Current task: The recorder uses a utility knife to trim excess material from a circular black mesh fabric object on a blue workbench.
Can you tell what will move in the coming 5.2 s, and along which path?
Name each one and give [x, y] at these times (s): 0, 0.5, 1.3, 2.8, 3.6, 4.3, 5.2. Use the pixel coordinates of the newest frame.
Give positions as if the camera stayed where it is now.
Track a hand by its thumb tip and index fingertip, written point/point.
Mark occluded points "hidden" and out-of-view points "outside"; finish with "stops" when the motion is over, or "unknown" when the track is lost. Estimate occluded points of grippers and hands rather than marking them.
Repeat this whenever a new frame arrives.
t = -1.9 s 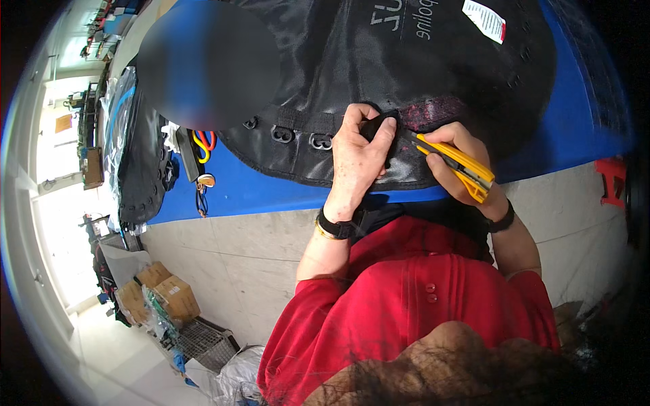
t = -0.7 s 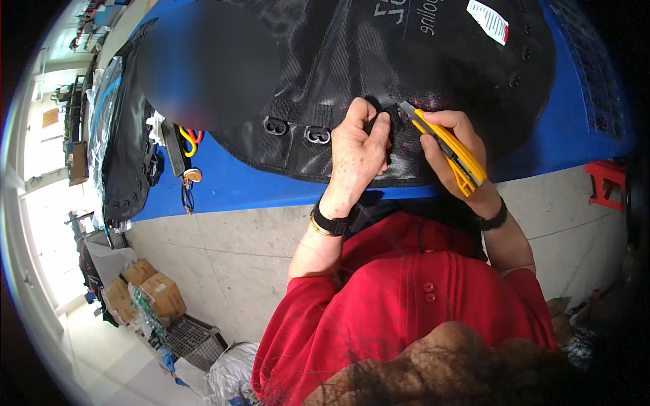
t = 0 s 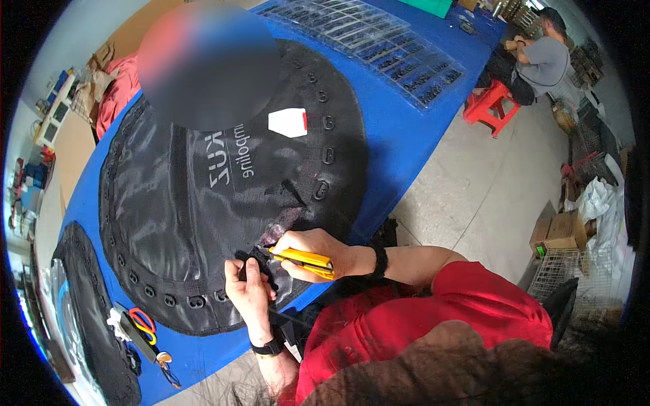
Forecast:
yellow utility knife: [303, 262] [302, 256] [302, 255] [303, 254] [315, 248] [303, 245] [305, 249]
right hand: [285, 263]/[278, 250] [285, 266]/[279, 252] [285, 266]/[278, 250] [284, 262]/[280, 249] [291, 256]/[284, 242] [285, 249]/[277, 234] [286, 252]/[279, 237]

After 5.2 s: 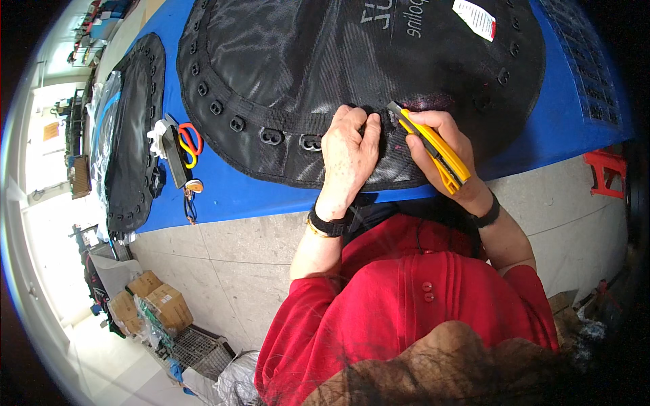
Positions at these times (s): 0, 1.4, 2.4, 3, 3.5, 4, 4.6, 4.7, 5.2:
yellow utility knife: [435, 148] [449, 149] [474, 151] [475, 145] [476, 142] [477, 139] stops
black webbing strap: [367, 116] [356, 118] [348, 117] [349, 115] [349, 117] [348, 116] [348, 116] [347, 116] [341, 118]
left hand: [373, 116]/[366, 126] [362, 119]/[353, 129] [353, 115]/[342, 131] [353, 116]/[343, 131] [355, 116]/[346, 131] [356, 116]/[344, 130] [354, 117]/[343, 129] [353, 117]/[341, 129] [349, 120]/[336, 119]
right hand: [411, 138]/[417, 118] [427, 142]/[432, 122] [452, 142]/[455, 125] [452, 138]/[456, 123] [453, 134]/[456, 118] [452, 132]/[455, 117] [453, 132]/[455, 115] [454, 132]/[456, 115] [457, 127]/[456, 114]

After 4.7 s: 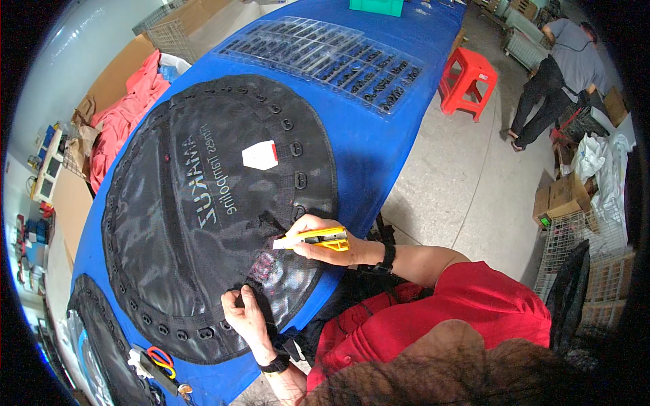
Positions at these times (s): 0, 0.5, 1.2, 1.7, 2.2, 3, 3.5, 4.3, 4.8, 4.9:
yellow utility knife: [316, 238] [315, 235] [316, 233] [320, 230] [319, 230] [317, 234] [320, 233] [321, 231] [322, 227] [323, 224]
left hand: [244, 288]/[243, 301] [241, 293]/[233, 298] [297, 309]/[297, 301] [440, 351]/[493, 334] [407, 385]/[434, 356] outside/[392, 384] [339, 401]/[394, 366] [314, 323]/[351, 307] [250, 286]/[235, 284] [254, 284]/[239, 282]
right hand: [297, 251]/[291, 238] [296, 246]/[290, 238] [299, 244]/[293, 234] [300, 239]/[296, 230] [300, 241]/[294, 231] [298, 241]/[295, 233] [300, 242]/[296, 233] [305, 236]/[301, 226] [307, 235]/[301, 224] [308, 231]/[302, 219]

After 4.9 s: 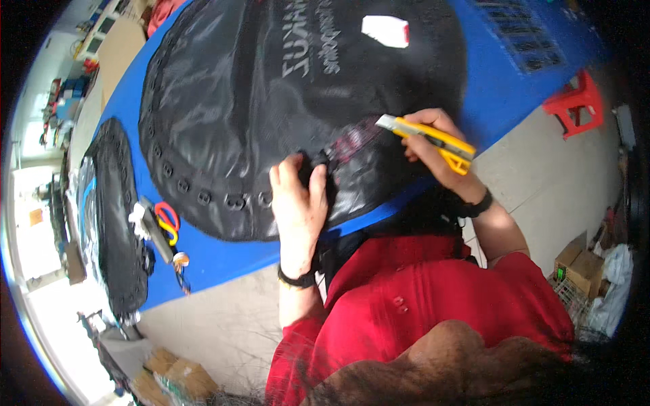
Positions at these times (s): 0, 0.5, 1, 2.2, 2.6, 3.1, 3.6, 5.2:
yellow utility knife: [431, 139] [432, 130] [443, 136] [412, 119] [412, 120] [414, 120] [419, 124] [427, 131]
black webbing strap: [307, 167] [313, 160] [307, 152] [322, 130] [317, 127] [317, 128] [329, 131] [332, 134]
left hand: [318, 168]/[299, 159] [325, 155]/[309, 170] [313, 146]/[309, 164] [330, 125]/[317, 133] [323, 125]/[316, 134] [324, 123]/[316, 130] [333, 131]/[324, 142] [342, 135]/[327, 150]
right hand: [411, 137]/[409, 122] [413, 127]/[408, 116] [424, 131]/[419, 120] [390, 116]/[390, 107] [390, 118]/[390, 109] [394, 118]/[393, 107] [402, 122]/[399, 109] [409, 132]/[404, 120]

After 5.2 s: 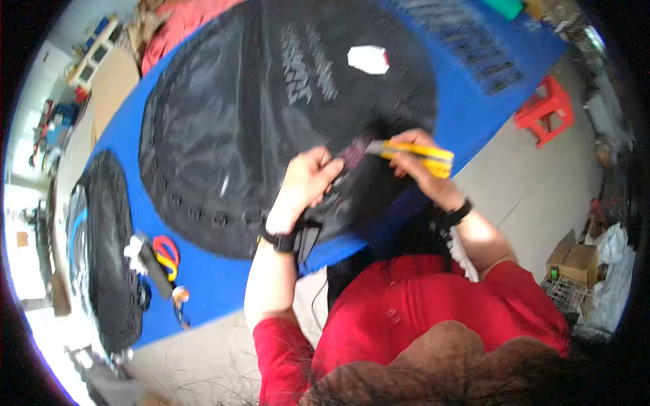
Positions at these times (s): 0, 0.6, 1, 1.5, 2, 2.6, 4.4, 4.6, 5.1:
yellow utility knife: [414, 154] [393, 167] [388, 167] [387, 166] [389, 166] [399, 175] [388, 165] [388, 166] [394, 168]
right hand: [399, 157]/[394, 147] [374, 167]/[371, 153] [366, 168]/[363, 154] [368, 170]/[361, 155] [371, 169]/[364, 158] [379, 178]/[372, 168] [368, 171]/[360, 155] [368, 172]/[359, 156] [374, 174]/[366, 160]

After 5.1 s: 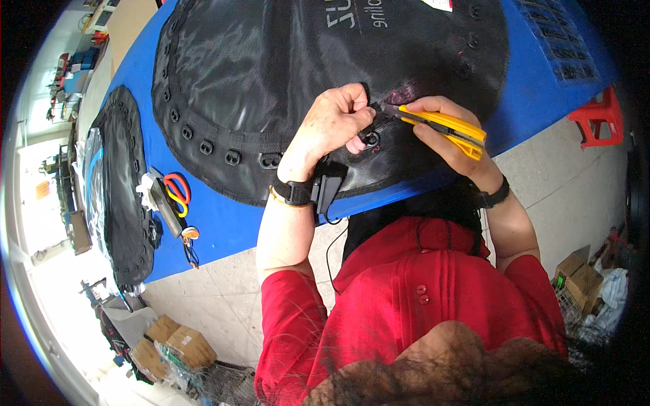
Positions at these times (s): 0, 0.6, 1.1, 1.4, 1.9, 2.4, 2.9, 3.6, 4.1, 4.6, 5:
yellow utility knife: [445, 127] [481, 107] [444, 128] [440, 126] [433, 125] [441, 139] [444, 143] [433, 123] [432, 127] [437, 138] [444, 130]
black webbing strap: [370, 106] [366, 106] [359, 109] [357, 114] [357, 115] [357, 114] [360, 112] [356, 114] [356, 113] [353, 112] [307, 135]
left hand: [374, 113]/[359, 118] [372, 110]/[358, 115] [369, 114]/[350, 119] [363, 119]/[347, 126] [365, 118]/[348, 127] [363, 117]/[347, 126] [373, 113]/[351, 114] [367, 114]/[350, 115] [367, 113]/[349, 116] [362, 115]/[345, 115] [301, 153]/[290, 157]
right hand: [420, 128]/[413, 109] [462, 101]/[463, 83] [422, 127]/[423, 101] [418, 128]/[417, 104] [410, 125]/[407, 103] [417, 131]/[415, 116] [422, 137]/[420, 123] [408, 121]/[406, 101] [408, 124]/[406, 107] [416, 136]/[413, 120] [427, 128]/[422, 111]

